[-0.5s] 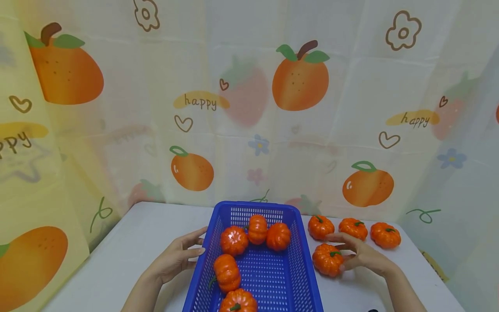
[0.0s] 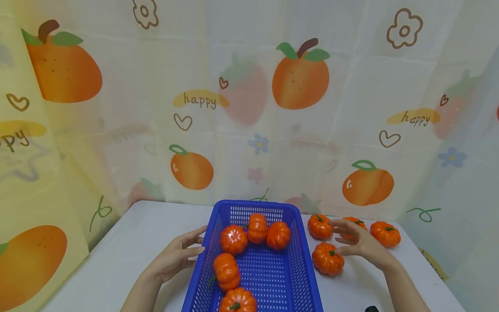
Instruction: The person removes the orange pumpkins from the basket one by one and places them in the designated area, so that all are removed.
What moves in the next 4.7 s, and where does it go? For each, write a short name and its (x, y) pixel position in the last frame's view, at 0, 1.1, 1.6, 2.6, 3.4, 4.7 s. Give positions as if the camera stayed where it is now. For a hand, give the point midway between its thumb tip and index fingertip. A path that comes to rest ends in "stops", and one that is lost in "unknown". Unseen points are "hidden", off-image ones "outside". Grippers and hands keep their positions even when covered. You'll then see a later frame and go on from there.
small orange pumpkin: (238, 303) (238, 303) (238, 303) (243, 304) (249, 300) (285, 237)
right hand: (326, 234) (270, 260) (241, 288) (241, 302) (242, 301) (282, 230)

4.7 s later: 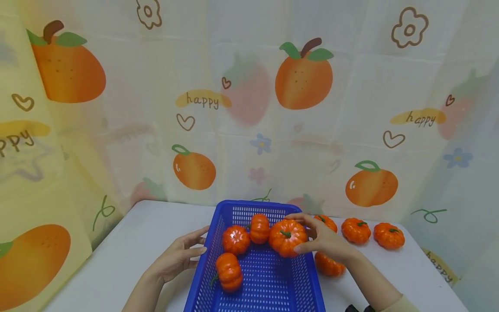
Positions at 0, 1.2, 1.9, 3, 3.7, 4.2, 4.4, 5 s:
small orange pumpkin: (288, 237) (341, 229) (366, 250) (368, 261) stops
right hand: (285, 231) (338, 222) (363, 242) (366, 254) (366, 255) (368, 251) (370, 247) (366, 227)

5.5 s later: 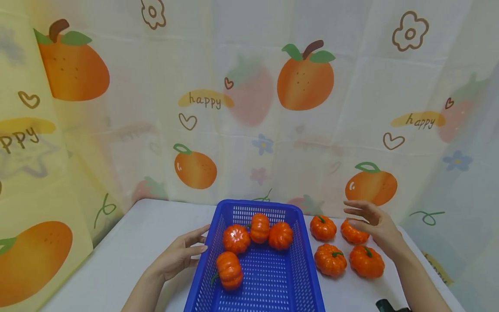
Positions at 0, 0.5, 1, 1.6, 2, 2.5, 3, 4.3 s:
small orange pumpkin: (229, 270) (229, 270) (229, 270) (229, 270) (229, 270) (229, 274) (236, 281) (239, 254)
right hand: (343, 210) (309, 192) (258, 200) (221, 224) (221, 248) (225, 266) (231, 271) (236, 251)

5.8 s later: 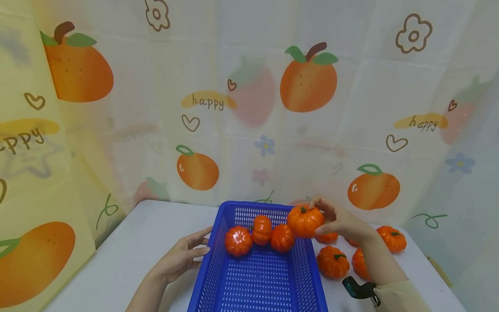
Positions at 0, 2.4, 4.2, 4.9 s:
small orange pumpkin: (305, 220) (410, 268) stops
right hand: (308, 219) (404, 260) (417, 235) (365, 208)

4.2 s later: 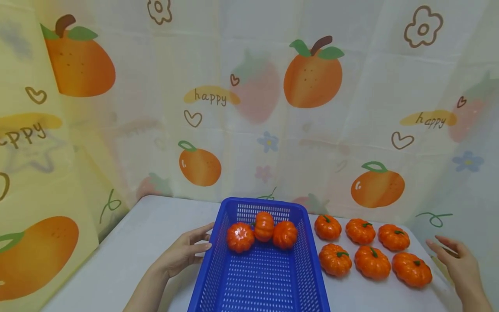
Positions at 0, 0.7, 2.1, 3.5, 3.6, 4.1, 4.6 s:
small orange pumpkin: (285, 235) (285, 235) (285, 235) (281, 230) (283, 226) (293, 215) (318, 214)
right hand: (422, 234) (369, 207) (271, 217) (274, 228) (276, 225) (286, 215) (311, 210)

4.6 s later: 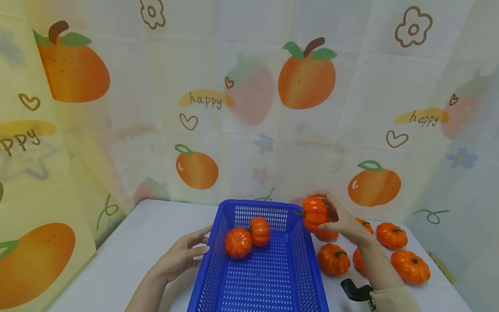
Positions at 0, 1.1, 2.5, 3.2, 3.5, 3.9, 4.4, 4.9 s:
small orange pumpkin: (315, 214) (350, 260) (348, 299) (343, 301) stops
right hand: (308, 210) (350, 254) (347, 288) (349, 281) (351, 270) (341, 248) (309, 210) (275, 191)

